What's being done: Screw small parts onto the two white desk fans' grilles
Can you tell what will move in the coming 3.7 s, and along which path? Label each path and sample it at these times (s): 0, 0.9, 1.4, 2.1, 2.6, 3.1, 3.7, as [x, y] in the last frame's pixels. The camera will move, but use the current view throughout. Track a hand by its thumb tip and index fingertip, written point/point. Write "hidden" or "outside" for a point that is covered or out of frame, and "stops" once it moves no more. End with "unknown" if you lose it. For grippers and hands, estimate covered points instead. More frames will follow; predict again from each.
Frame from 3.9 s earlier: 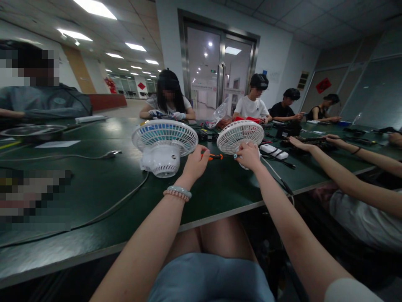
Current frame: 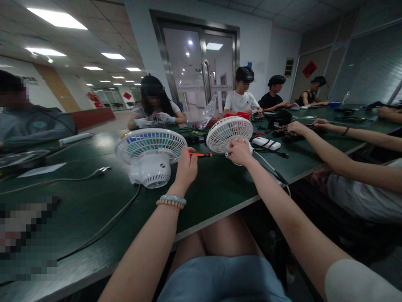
left hand: [195, 155]/[196, 153] [196, 155]/[196, 152] [196, 155]/[196, 152] [194, 155]/[194, 152] [191, 154]/[190, 151] [212, 168]/[207, 163] [211, 173]/[209, 169]

